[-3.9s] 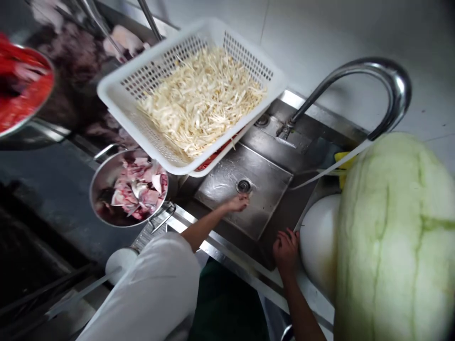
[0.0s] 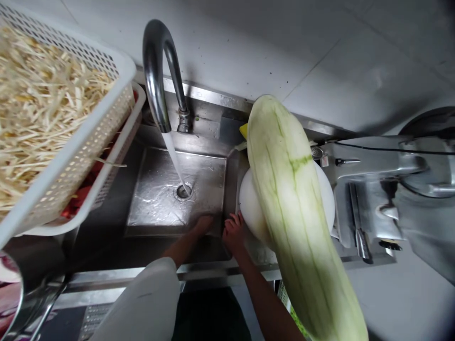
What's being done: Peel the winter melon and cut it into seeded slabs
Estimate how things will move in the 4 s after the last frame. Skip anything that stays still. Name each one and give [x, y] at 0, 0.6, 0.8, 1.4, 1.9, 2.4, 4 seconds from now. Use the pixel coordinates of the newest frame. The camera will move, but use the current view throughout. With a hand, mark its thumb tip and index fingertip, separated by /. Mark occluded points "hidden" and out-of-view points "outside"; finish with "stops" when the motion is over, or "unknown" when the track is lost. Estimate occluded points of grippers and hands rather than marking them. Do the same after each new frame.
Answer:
large peeled winter melon: [299, 218] [299, 218] [299, 218] [299, 218] [299, 218] [299, 218] [294, 242]
strip of green melon peel: [241, 146] [243, 148] [228, 163] hidden hidden hidden hidden
right hand: [227, 227]/[222, 226] [228, 226]/[222, 225] [229, 225]/[223, 225] [231, 227]/[230, 231] [226, 262]/[219, 260] [378, 303]/[357, 293] [305, 208]/[299, 196]

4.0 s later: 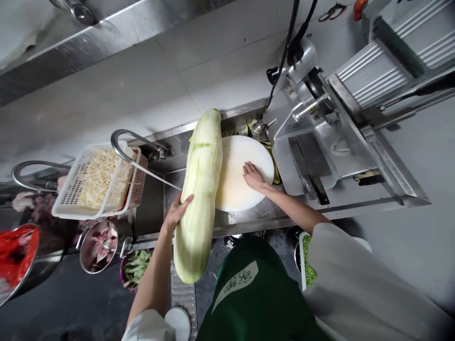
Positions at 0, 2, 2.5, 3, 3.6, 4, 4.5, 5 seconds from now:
large peeled winter melon: [200, 194] [189, 198] [186, 190] [197, 201] [206, 195] [204, 192] [203, 187] [203, 188]
left hand: [192, 196]/[188, 191] [145, 226]/[155, 220] [142, 211]/[150, 208] [227, 196]/[218, 172] [228, 196]/[217, 172] [231, 186]/[219, 160] [231, 181]/[219, 153] [233, 183]/[223, 157]
right hand: [245, 175]/[243, 169] [240, 119]/[247, 126] [269, 136]/[267, 139] [277, 142]/[269, 142] [304, 187]/[305, 177] [303, 182]/[303, 175] [316, 188]/[322, 177] [326, 206]/[327, 197]

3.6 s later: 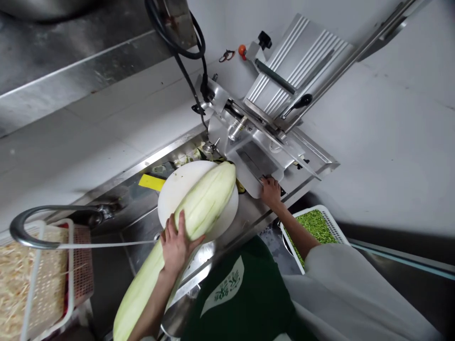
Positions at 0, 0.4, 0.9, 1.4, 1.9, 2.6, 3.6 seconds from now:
large peeled winter melon: [176, 242] [174, 243] [168, 238] [166, 240] [161, 243] [158, 232] [161, 232]
steel cleaver with dark handle: [255, 163] [255, 163] [255, 163] [263, 177] [236, 169] [212, 156] [210, 155]
left hand: [202, 230]/[181, 211] [201, 219]/[179, 198] [198, 213]/[176, 191] [202, 215]/[181, 194] stops
right hand: [265, 189]/[263, 180] [262, 185]/[260, 179] [273, 185]/[274, 175] [283, 200]/[282, 192] [262, 183]/[267, 183] [232, 168]/[236, 166] [227, 167]/[230, 166]

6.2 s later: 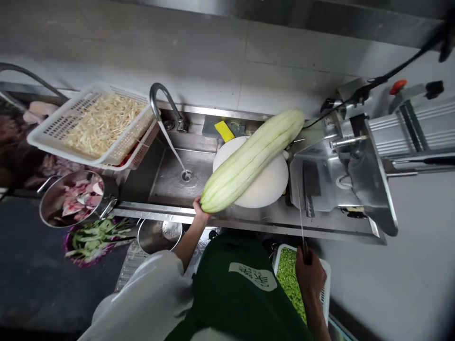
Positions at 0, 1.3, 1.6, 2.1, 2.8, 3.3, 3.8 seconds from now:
steel cleaver with dark handle: [301, 213] [207, 194] [207, 196] [204, 193] [196, 138] [209, 190] [203, 189]
right hand: [299, 247]/[301, 247] [222, 224]/[228, 227] [223, 222]/[228, 224] [224, 220]/[229, 222] [214, 213]/[222, 214] [223, 216]/[227, 216] [219, 212]/[222, 211]

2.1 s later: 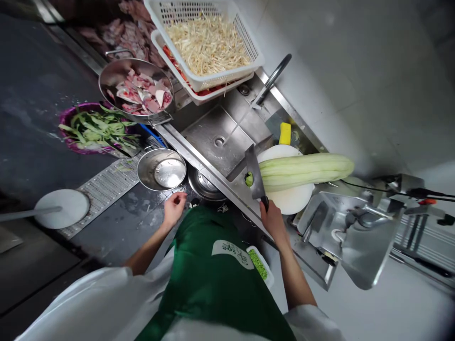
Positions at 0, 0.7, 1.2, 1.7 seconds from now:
steel cleaver with dark handle: [255, 173] [330, 140] [255, 173] [253, 169]
left hand: [186, 196]/[187, 196] [180, 201]/[181, 200] [212, 192]/[214, 192] [252, 183]/[254, 176]
right hand: [260, 205]/[260, 209] [285, 199]/[282, 203] [255, 200]/[254, 202] [255, 195]/[254, 196]

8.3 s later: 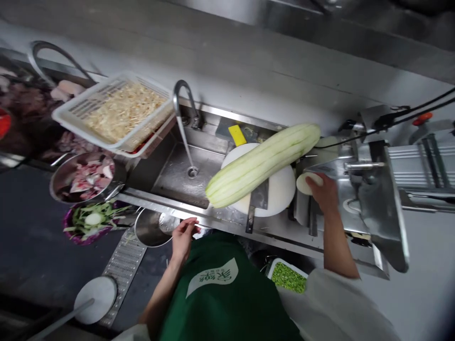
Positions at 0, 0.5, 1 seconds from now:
pale round melon end slice: [309, 183] [86, 265] [35, 235]
left hand: [198, 218]/[197, 218] [79, 253]/[93, 250] [85, 232]/[80, 234]
right hand: [307, 178]/[309, 175] [84, 275]/[72, 271] [166, 237]/[164, 231]

